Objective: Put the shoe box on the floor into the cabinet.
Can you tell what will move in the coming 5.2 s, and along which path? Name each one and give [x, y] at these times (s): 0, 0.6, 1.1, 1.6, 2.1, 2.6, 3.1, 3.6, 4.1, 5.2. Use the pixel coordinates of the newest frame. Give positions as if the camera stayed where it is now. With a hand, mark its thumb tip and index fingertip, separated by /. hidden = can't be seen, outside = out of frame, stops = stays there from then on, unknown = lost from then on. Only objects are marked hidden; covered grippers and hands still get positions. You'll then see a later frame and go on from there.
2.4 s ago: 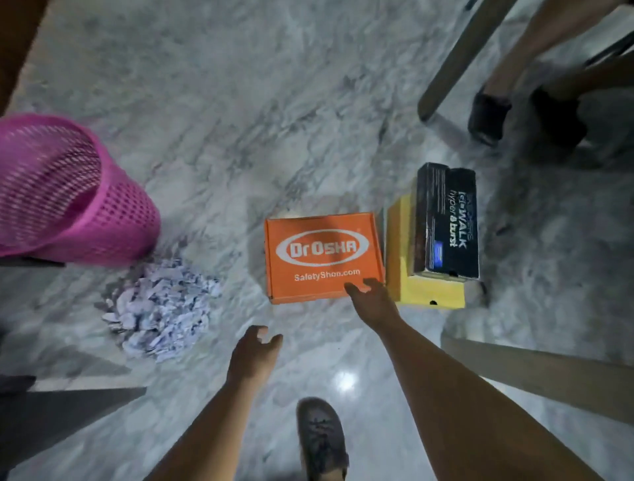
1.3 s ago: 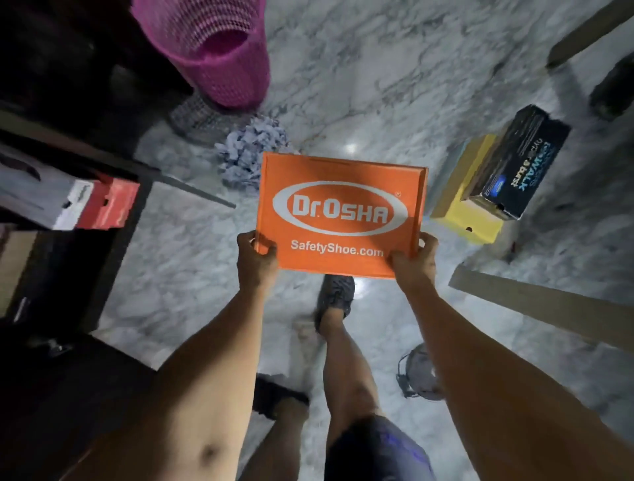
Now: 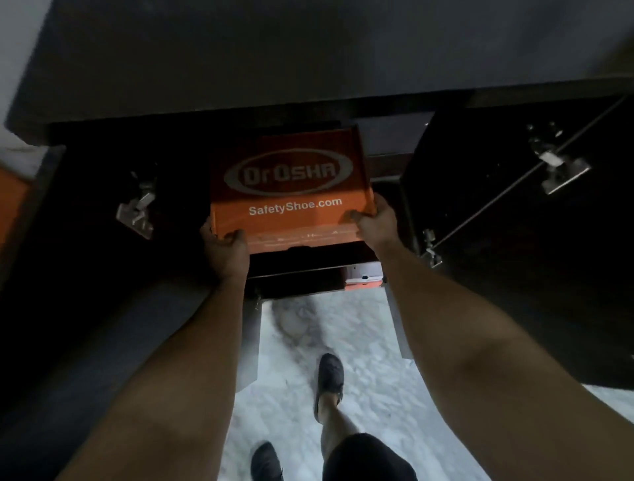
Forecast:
orange Dr.Osha shoe box: [290, 188] [280, 183] [295, 175] stops
black GoWalk shoe box: outside outside outside outside outside outside outside [422, 443] [395, 292] [397, 260]
left hand: [240, 235]/[216, 222] [235, 202]/[207, 217] [339, 303]/[326, 292] outside outside outside outside [418, 474]/[402, 452] [385, 319]/[375, 305] [359, 286]/[355, 286]
right hand: [348, 219]/[356, 202] [353, 186]/[370, 189] [415, 294]/[422, 294] outside outside outside outside outside/[430, 466] [404, 324]/[419, 314] [404, 284]/[411, 274]

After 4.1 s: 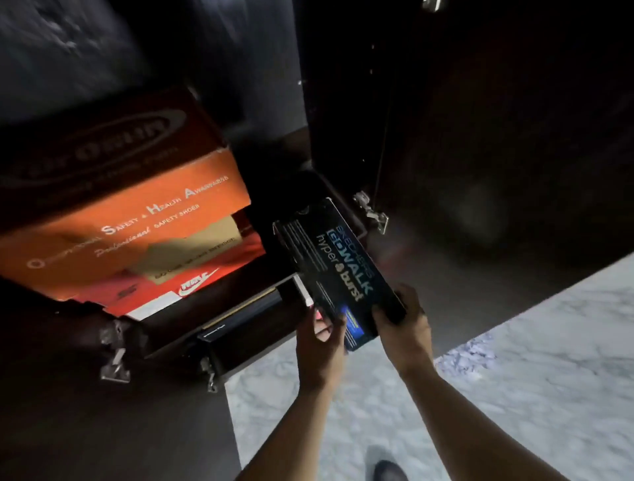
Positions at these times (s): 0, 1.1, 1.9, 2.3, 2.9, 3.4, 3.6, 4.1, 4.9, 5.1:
black GoWalk shoe box: [339, 270] [319, 223] stops
yellow Lace Lynelle shoe box: outside outside outside outside outside [420, 462] [372, 390] [332, 218] [298, 175] [295, 177]
left hand: [346, 314]/[329, 304] [305, 292]/[304, 296] outside outside outside outside [358, 463]/[334, 429] [319, 287]/[296, 261] [292, 212]/[269, 200] [292, 212]/[271, 203]
right hand: [373, 310]/[388, 288] [353, 259]/[359, 247] outside outside outside outside [397, 453]/[430, 423] [368, 250]/[390, 219] [325, 189]/[331, 167] [333, 183]/[342, 159]

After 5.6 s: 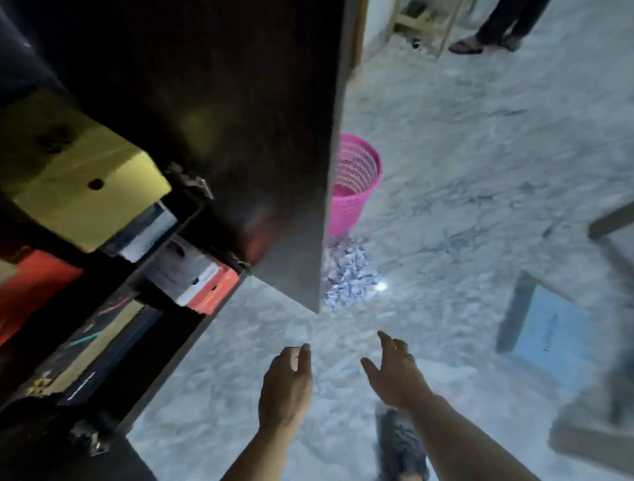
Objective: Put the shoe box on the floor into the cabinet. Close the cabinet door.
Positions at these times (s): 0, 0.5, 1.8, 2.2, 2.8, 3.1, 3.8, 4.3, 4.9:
light blue Veranevada shoe box: [550, 332] [550, 332] [492, 356] outside outside outside outside stops
left hand: [304, 345]/[308, 357] [498, 326]/[486, 343] [464, 411]/[458, 394] outside outside outside outside unknown
right hand: [363, 358]/[381, 332] [585, 368]/[604, 378] [527, 413]/[523, 383] outside/[379, 464] [125, 193]/[144, 157] [87, 120]/[103, 98] outside/[2, 121] unknown

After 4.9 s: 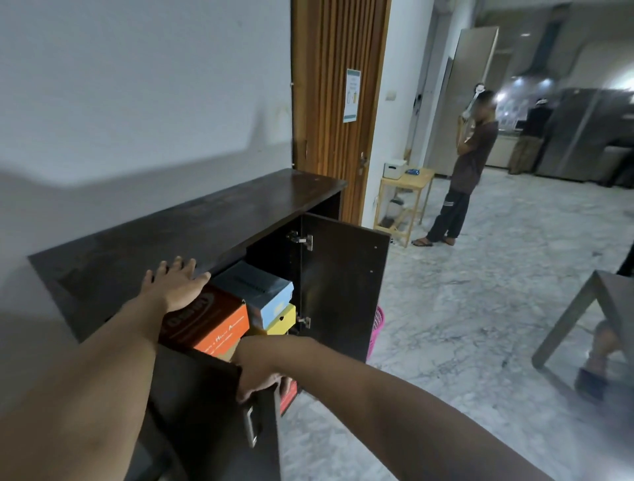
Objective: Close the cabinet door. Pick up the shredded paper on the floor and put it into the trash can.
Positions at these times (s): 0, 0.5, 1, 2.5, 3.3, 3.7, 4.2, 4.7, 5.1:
dark cabinet door: [213, 422] [223, 375] [220, 372] [215, 335] [215, 335] [215, 335] hidden hidden hidden
dark cabinet door: [342, 283] [342, 283] [342, 283] [282, 308] [277, 286] [277, 286] [277, 286] hidden hidden
left hand: [205, 273]/[192, 259] [208, 266]/[191, 257] [224, 265]/[200, 248] [243, 249]/[238, 225] [262, 243]/[240, 225] [356, 269]/[345, 261] [381, 358]/[374, 353] [363, 392]/[363, 370] [360, 391]/[365, 382]
right hand: [240, 394]/[251, 375] [259, 297]/[280, 304] [234, 285]/[236, 284] [275, 259]/[271, 277] [278, 266]/[290, 266] [367, 288]/[376, 287] [400, 360]/[405, 363] [369, 390]/[381, 379] [377, 393]/[378, 385]

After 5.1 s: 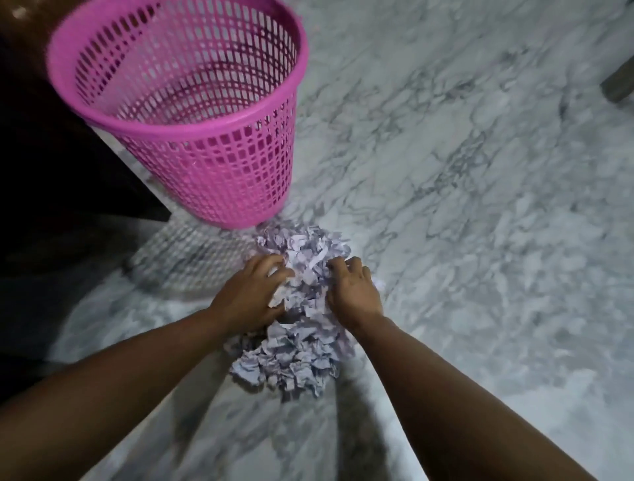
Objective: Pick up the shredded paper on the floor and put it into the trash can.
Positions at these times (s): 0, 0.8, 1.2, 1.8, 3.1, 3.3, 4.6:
crumpled shredded white paper: [302, 307] [311, 300] [299, 270] [300, 301] [308, 314] [309, 314] [294, 322]
left hand: [286, 306]/[293, 274] [285, 276]/[291, 258] [243, 152]/[243, 157] [177, 68]/[161, 26] [287, 308]/[288, 308] [284, 300]/[284, 300] [168, 46]/[172, 4]
right hand: [334, 291]/[331, 266] [372, 242]/[365, 250] [372, 143]/[366, 144] outside [355, 294]/[353, 286] [357, 281]/[361, 287] outside

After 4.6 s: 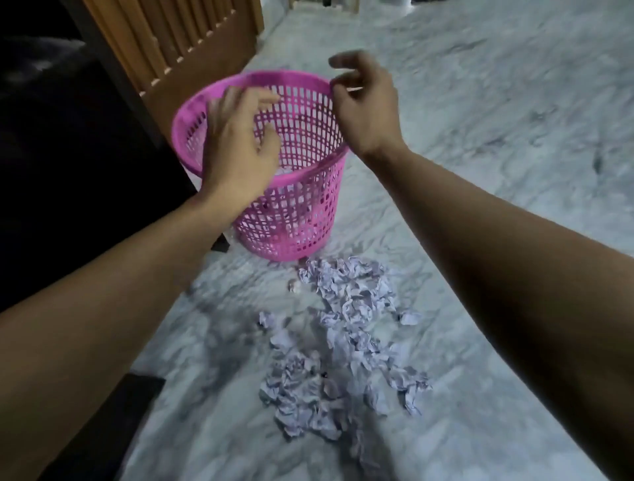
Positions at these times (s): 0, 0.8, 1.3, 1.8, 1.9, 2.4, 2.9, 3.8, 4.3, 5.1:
crumpled shredded white paper: [342, 342] [342, 327] [351, 323] [352, 292] [346, 264] [282, 78] [344, 301] [342, 305] [342, 318] [266, 58]
left hand: [266, 127]/[271, 100] [331, 375]/[327, 331] [337, 346]/[335, 325] [333, 285]/[331, 269] [323, 248]/[324, 231] [262, 88]/[243, 66] [307, 252]/[301, 226] [318, 351]/[315, 314] [326, 354]/[320, 346] [236, 42]/[230, 38]
right hand: [339, 86]/[334, 68] [342, 382]/[356, 337] [375, 329]/[378, 336] [386, 260]/[386, 271] [382, 227]/[380, 237] [288, 50]/[298, 58] [387, 187]/[385, 177] [327, 380]/[333, 357] [350, 357]/[354, 353] [281, 49]/outside

